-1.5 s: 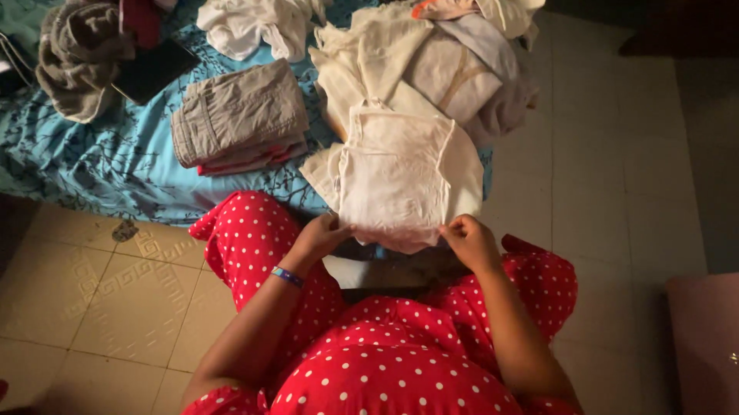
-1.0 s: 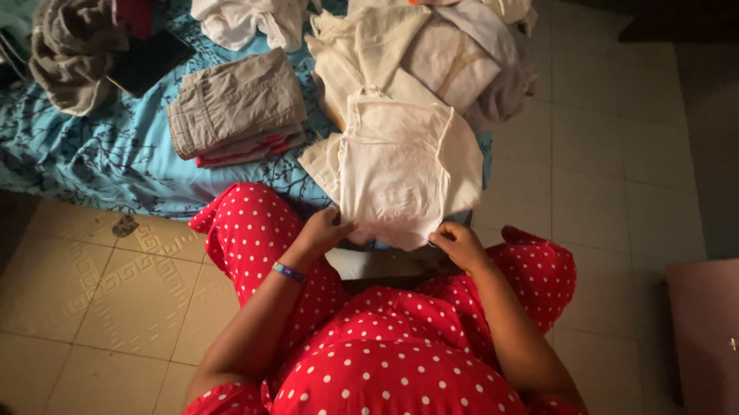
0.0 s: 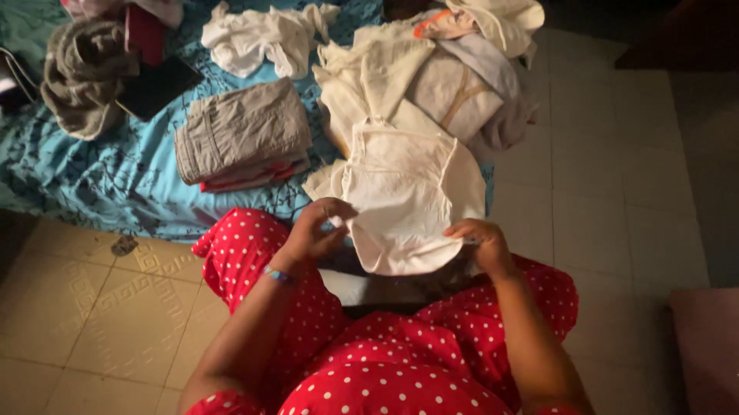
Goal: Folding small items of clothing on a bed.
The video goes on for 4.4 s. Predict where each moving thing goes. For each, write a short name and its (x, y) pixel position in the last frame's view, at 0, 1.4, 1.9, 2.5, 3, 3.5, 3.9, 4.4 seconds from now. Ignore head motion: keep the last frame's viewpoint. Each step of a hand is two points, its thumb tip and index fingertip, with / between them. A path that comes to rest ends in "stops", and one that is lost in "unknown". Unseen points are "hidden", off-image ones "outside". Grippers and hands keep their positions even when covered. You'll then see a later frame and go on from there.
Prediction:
white strappy camisole: (401, 198) (401, 169) (401, 157) (402, 153) (407, 155) (402, 156) stops
left hand: (346, 227)/(351, 216) (348, 194)/(333, 141) (399, 172)/(401, 132) (402, 169)/(388, 130) (398, 172)/(393, 138) (393, 175)/(389, 142) (393, 182)/(393, 156) (394, 180)/(397, 146)
right hand: (463, 235)/(456, 238) (450, 201)/(452, 192) (398, 163)/(407, 131) (400, 169)/(420, 132) (419, 161)/(438, 130) (403, 177)/(414, 145) (408, 176)/(421, 145) (406, 181)/(416, 150)

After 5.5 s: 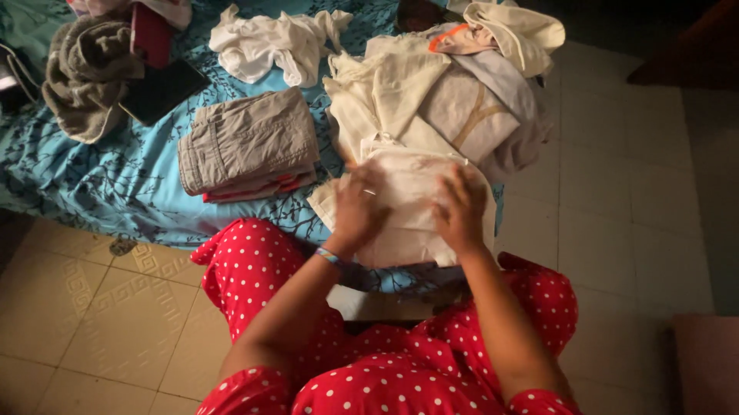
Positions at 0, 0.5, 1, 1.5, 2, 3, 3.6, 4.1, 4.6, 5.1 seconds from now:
left hand: (390, 213)/(382, 174) (362, 179)/(353, 173) (382, 190)/(375, 177) (378, 178)/(361, 156) (385, 194)/(364, 157) (407, 228)/(402, 189) (411, 232)/(402, 191) (400, 224)/(393, 183) (399, 223)/(398, 186) (395, 216)/(377, 174)
right hand: (430, 204)/(436, 176) (456, 195)/(464, 198) (458, 192)/(463, 192) (462, 186)/(479, 177) (420, 200)/(446, 168) (420, 218)/(429, 193) (412, 217)/(412, 190) (413, 211)/(421, 186) (415, 219)/(425, 196) (420, 208)/(428, 188)

